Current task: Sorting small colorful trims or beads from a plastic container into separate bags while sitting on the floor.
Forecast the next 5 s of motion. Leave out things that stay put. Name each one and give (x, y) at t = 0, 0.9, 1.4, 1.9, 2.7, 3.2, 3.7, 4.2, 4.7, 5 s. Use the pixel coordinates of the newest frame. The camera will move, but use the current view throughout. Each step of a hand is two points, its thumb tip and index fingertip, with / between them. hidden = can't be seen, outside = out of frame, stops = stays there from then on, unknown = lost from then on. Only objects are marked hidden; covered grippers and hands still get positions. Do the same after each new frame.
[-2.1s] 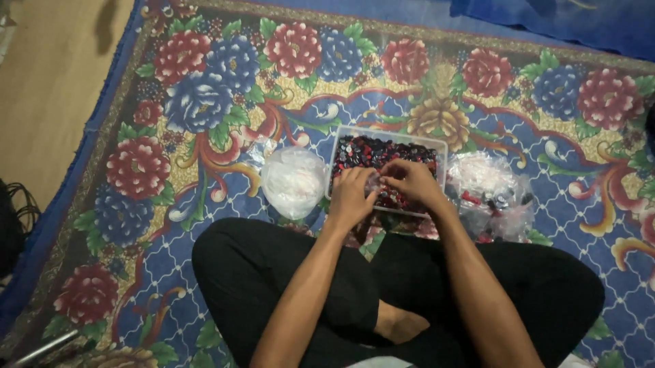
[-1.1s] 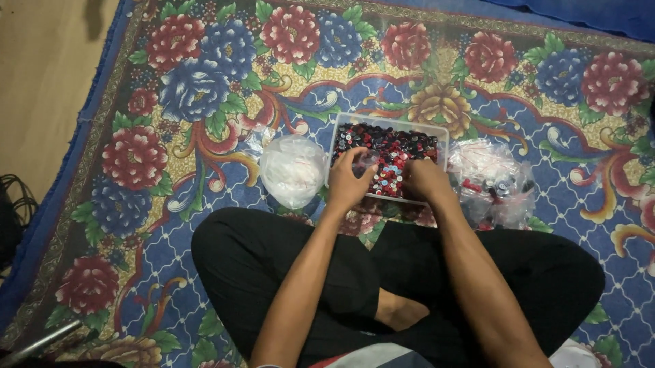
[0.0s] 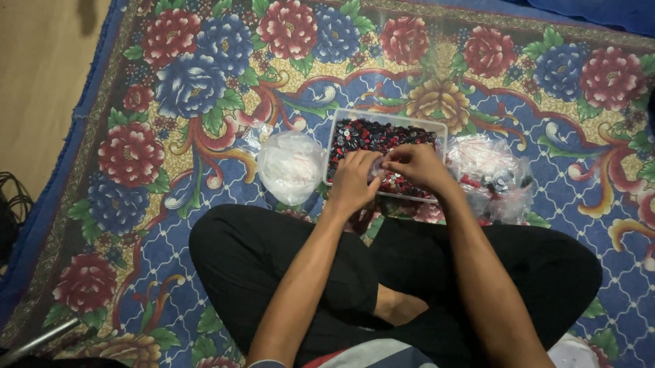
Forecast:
small clear zip bag: (377, 167) (363, 156) (362, 155) (367, 161) (374, 163) (369, 160) (369, 157) (371, 161) (378, 169) (377, 167)
left hand: (379, 180)/(381, 156) (376, 163)/(366, 145) (375, 162)/(363, 145) (377, 168)/(368, 149) (380, 174)/(376, 150) (379, 169)/(371, 149) (378, 167)/(370, 148) (378, 171)/(373, 150) (382, 181)/(383, 158) (382, 178)/(380, 156)
right hand: (387, 170)/(386, 164) (405, 183)/(408, 181) (409, 180)/(414, 176) (402, 165)/(403, 163) (396, 159)/(395, 154) (408, 179)/(409, 178) (410, 180)/(414, 177) (406, 159)/(410, 158) (392, 170)/(390, 166) (394, 167)/(393, 161)

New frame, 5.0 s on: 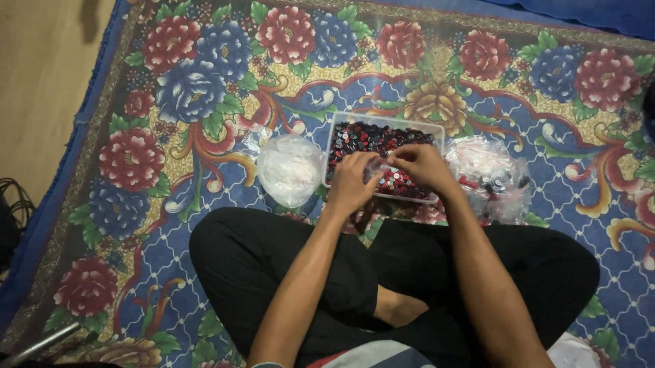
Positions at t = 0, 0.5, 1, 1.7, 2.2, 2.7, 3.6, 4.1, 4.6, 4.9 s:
small clear zip bag: (376, 168) (361, 156) (360, 155) (361, 155) (366, 159) (367, 161) (375, 165) (364, 155) (357, 152) (356, 154)
left hand: (381, 178)/(378, 156) (373, 162)/(363, 145) (372, 159)/(363, 144) (373, 160)/(364, 144) (376, 166)/(368, 147) (376, 169)/(369, 150) (378, 178)/(377, 154) (375, 163)/(365, 143) (369, 156)/(358, 142) (369, 157)/(358, 143)
right hand: (392, 167)/(391, 161) (406, 170)/(406, 166) (401, 185)/(405, 181) (399, 182)/(408, 182) (406, 171)/(402, 168) (401, 179)/(406, 179) (393, 163)/(393, 158) (393, 149)/(392, 149) (382, 172)/(383, 164) (380, 175)/(382, 169)

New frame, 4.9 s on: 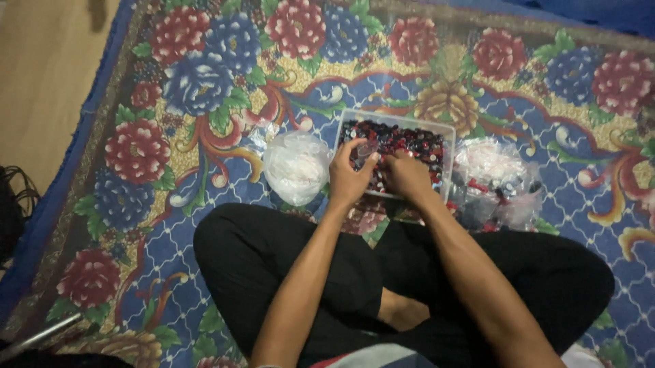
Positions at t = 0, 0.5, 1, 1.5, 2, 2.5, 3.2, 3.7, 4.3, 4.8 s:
small clear zip bag: (363, 153) (365, 154) (381, 163) (383, 164) (380, 162) (383, 162) stops
left hand: (377, 157)/(366, 142) (378, 158)/(368, 143) (382, 178)/(385, 153) (383, 179)/(385, 153) (387, 176)/(382, 148) (387, 169)/(387, 151) (383, 161)/(381, 156) stops
right hand: (386, 176)/(388, 169) (387, 175)/(389, 168) (397, 160)/(397, 154) (393, 160)/(394, 156) (389, 159)/(390, 155) (392, 156)/(391, 150) (391, 160)/(390, 152) (389, 163)/(390, 156) stops

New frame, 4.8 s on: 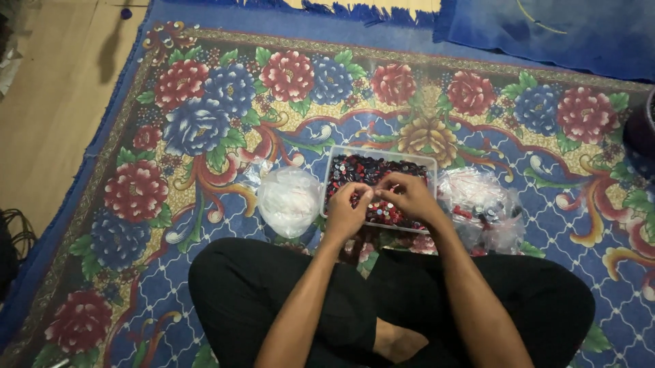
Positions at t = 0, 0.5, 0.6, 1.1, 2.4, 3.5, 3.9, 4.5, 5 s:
small clear zip bag: (375, 199) (379, 193) (396, 175) (480, 185) hidden hidden hidden hidden hidden
small clear zip bag: hidden hidden hidden hidden (367, 185) (372, 189) (375, 193) (385, 197) hidden
left hand: (371, 194)/(369, 194) (366, 191)/(366, 190) (359, 185)/(360, 184) (291, 197)/(287, 201) (362, 183)/(358, 172) (373, 202)/(375, 171) (377, 199)/(379, 180) (386, 208)/(390, 184) (387, 207)/(393, 185)
right hand: (377, 197)/(377, 193) (389, 188)/(389, 185) (402, 177)/(402, 172) (491, 167)/(488, 161) (391, 187)/(387, 179) (380, 193)/(380, 193) (381, 192)/(380, 186) (385, 197)/(382, 197) (380, 198)/(370, 186)

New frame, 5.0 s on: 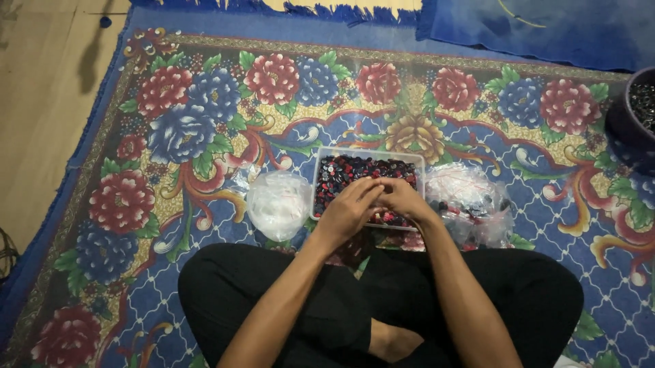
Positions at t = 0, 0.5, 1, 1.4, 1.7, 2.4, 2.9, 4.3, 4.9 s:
small clear zip bag: hidden hidden hidden (364, 189) (351, 185) (351, 187) (355, 192) (337, 184) (354, 191)
left hand: (378, 208)/(383, 185) (377, 211)/(383, 189) (373, 208)/(379, 186) (366, 198)/(366, 175) (356, 189)/(354, 171) (357, 193)/(353, 174) (358, 198)/(356, 179) (347, 184)/(342, 172) (360, 196)/(357, 178)
right hand: (370, 199)/(361, 187) (369, 199)/(369, 198) (371, 198)/(361, 190) (379, 186)/(376, 178) (391, 183)/(392, 176) (369, 203)/(365, 195) (375, 195)/(377, 195) (370, 198)/(371, 193) (371, 188)/(370, 182)

